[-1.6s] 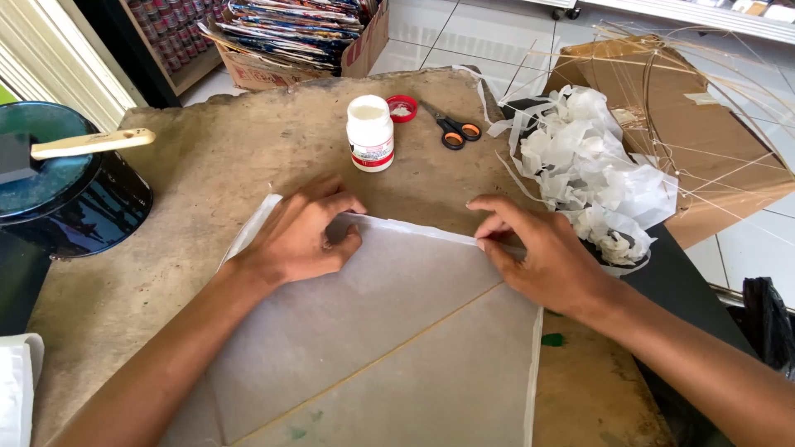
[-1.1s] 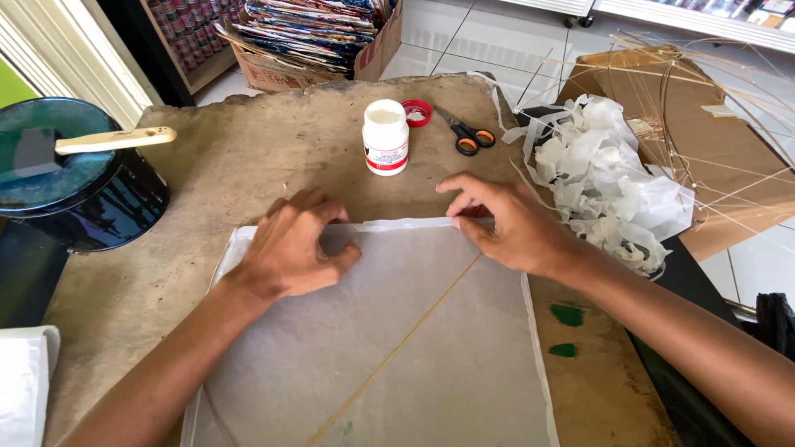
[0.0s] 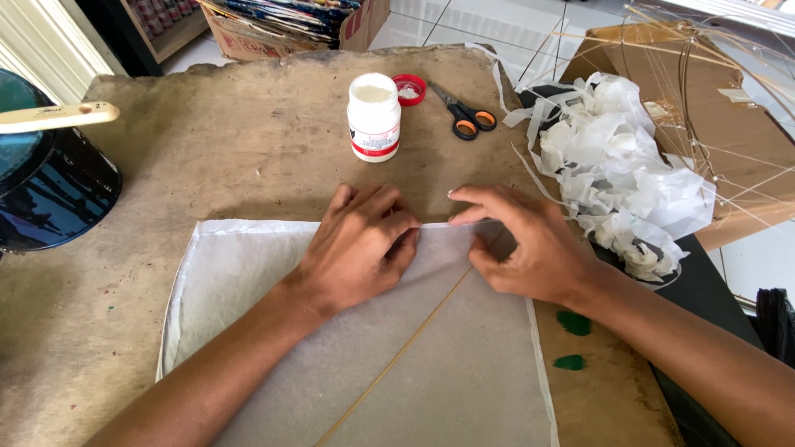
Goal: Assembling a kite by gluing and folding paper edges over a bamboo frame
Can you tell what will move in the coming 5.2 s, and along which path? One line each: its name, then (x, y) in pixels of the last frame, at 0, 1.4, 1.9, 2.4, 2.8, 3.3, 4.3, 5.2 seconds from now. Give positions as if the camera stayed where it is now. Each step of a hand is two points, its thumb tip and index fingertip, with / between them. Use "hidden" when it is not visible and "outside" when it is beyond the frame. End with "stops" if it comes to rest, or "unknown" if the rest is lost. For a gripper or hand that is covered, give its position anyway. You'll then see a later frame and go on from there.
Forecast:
left hand: (413, 232)/(409, 236) (404, 238)/(414, 245) (402, 244)/(413, 221) (327, 241)/(338, 223) (307, 243)/(312, 230) (307, 237)/(319, 232) (303, 242)/(320, 243) (301, 243)/(322, 241)
right hand: (475, 238)/(449, 194) (510, 233)/(462, 194) (469, 235)/(444, 200) (413, 241)/(394, 195) (395, 243)/(376, 201) (391, 240)/(367, 208) (389, 239)/(360, 216) (399, 240)/(367, 211)

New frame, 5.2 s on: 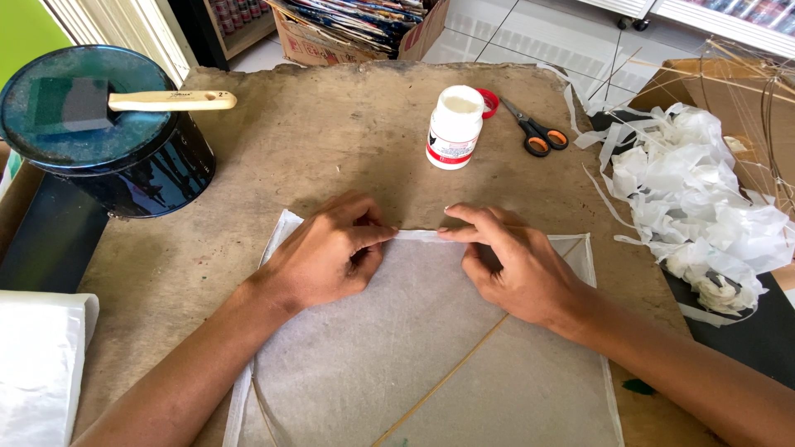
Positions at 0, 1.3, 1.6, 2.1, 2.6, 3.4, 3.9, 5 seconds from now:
left hand: (377, 240)/(396, 241) (376, 239)/(391, 245) (378, 240)/(392, 244) (367, 246)/(373, 235) (315, 244)/(324, 234) (282, 227)/(304, 223) (289, 228)/(298, 231) (292, 231)/(291, 238)
right hand: (471, 248)/(447, 216) (511, 263)/(470, 214) (499, 258)/(469, 212) (419, 258)/(400, 195) (383, 244)/(359, 197) (367, 236)/(352, 209) (368, 236)/(351, 210) (365, 240)/(337, 219)

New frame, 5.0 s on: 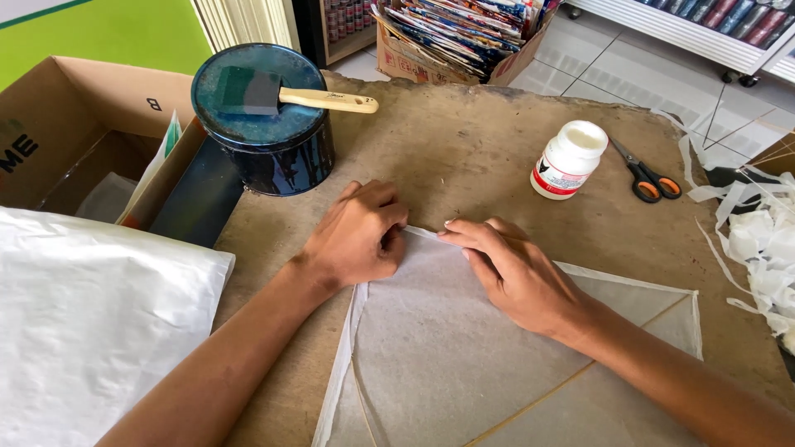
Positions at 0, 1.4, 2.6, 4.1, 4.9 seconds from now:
left hand: (393, 231)/(392, 236) (412, 254)/(404, 256) (405, 255)/(395, 251) (384, 248)/(413, 220) (421, 244)/(430, 243)
right hand: (467, 251)/(447, 227) (486, 260)/(447, 230) (543, 275)/(482, 227) (506, 269)/(460, 232) (489, 290)/(454, 269)

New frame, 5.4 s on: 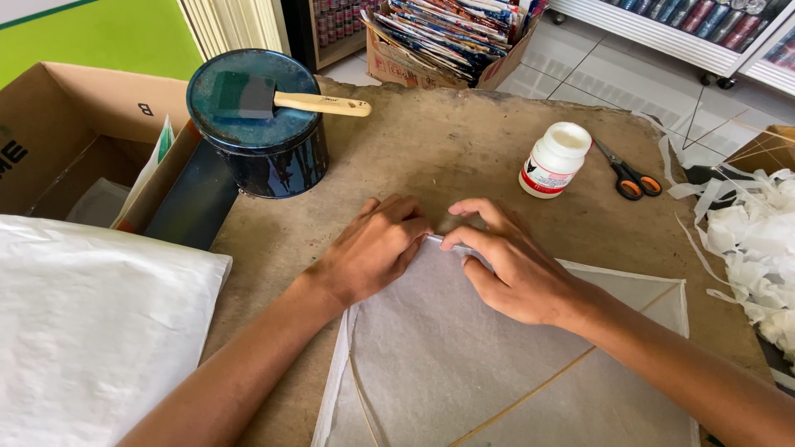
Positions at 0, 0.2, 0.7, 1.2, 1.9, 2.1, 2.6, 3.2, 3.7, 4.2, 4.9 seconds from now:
left hand: (420, 235)/(418, 242) (420, 240)/(418, 247) (418, 242)/(430, 246) (418, 242)/(427, 249) (422, 245)/(429, 252) (421, 247)/(430, 255) (417, 249)/(424, 258) (443, 261)/(445, 245) (501, 272)/(507, 256) (509, 268)/(520, 248) (499, 257)/(500, 255)
right hand: (469, 260)/(446, 251) (471, 257)/(450, 249) (470, 262)/(456, 246) (483, 267)/(459, 235) (508, 271)/(458, 234) (514, 270)/(458, 240) (524, 263)/(467, 236) (530, 277)/(514, 239) (545, 272)/(512, 259) (562, 268)/(515, 253) (560, 263)/(513, 253)

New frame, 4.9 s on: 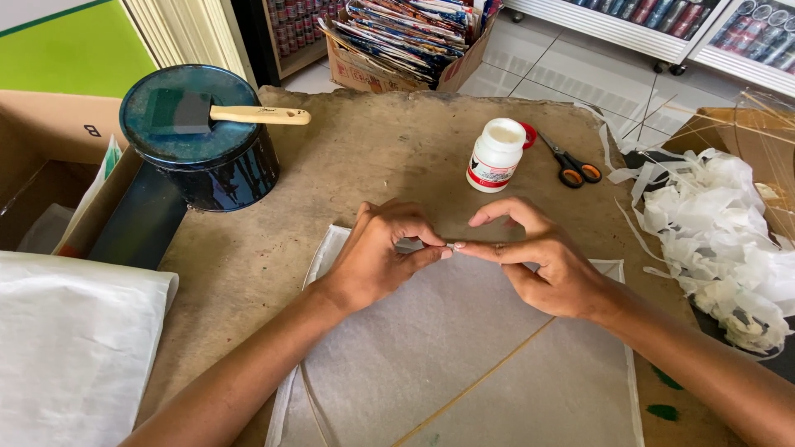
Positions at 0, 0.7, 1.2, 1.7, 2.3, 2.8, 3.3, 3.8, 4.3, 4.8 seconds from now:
left hand: (444, 253)/(444, 251) (417, 200)/(409, 209) (492, 185)/(483, 147) (494, 182)/(482, 146) (493, 181)/(483, 147) (489, 181)/(481, 146) (503, 184)/(482, 133) (494, 192)/(483, 137) (488, 196)/(486, 128) (486, 196)/(485, 130)
right hand: (504, 255)/(457, 249) (504, 189)/(522, 152) (491, 164)/(505, 140) (495, 166)/(506, 139) (501, 168)/(504, 140) (498, 164)/(511, 120) (507, 174)/(516, 107) (501, 181)/(504, 141) (508, 183)/(500, 166) (509, 183)/(500, 166)

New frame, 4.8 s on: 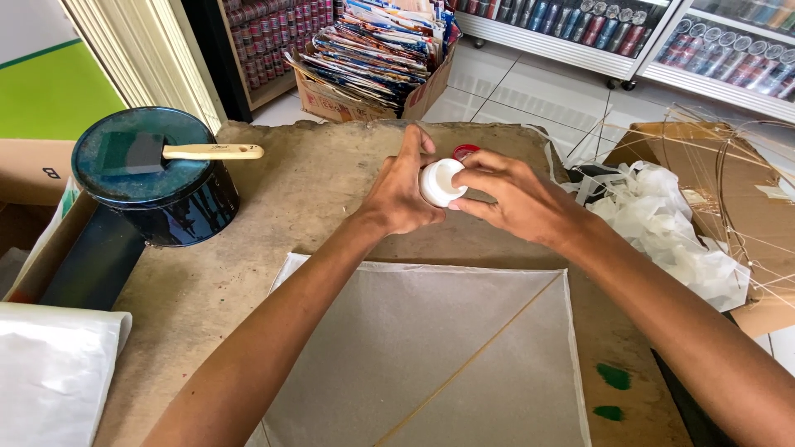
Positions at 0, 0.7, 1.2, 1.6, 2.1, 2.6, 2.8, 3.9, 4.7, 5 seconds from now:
white paper kite with bamboo frame: (420, 401) (420, 401) (418, 409) (420, 415) (419, 418) (417, 417) stops
white glue jar with red label: (440, 184) (431, 180) (422, 181) stops
left hand: (439, 216)/(431, 155) (434, 210)/(420, 154) (381, 270)/(388, 247) (392, 279)/(401, 267) (393, 275)/(402, 269) (392, 272)/(400, 269) (394, 274)/(400, 270) (398, 297)/(401, 292) (396, 298)/(399, 290) (395, 295)/(406, 279)
right hand: (457, 203)/(448, 187) (462, 218)/(459, 164) (424, 287)/(410, 255) (443, 285)/(419, 277) (441, 285)/(405, 280) (443, 283)/(408, 280) (448, 281)/(417, 279) (459, 291)/(409, 267) (485, 298)/(437, 270) (481, 304)/(433, 267)

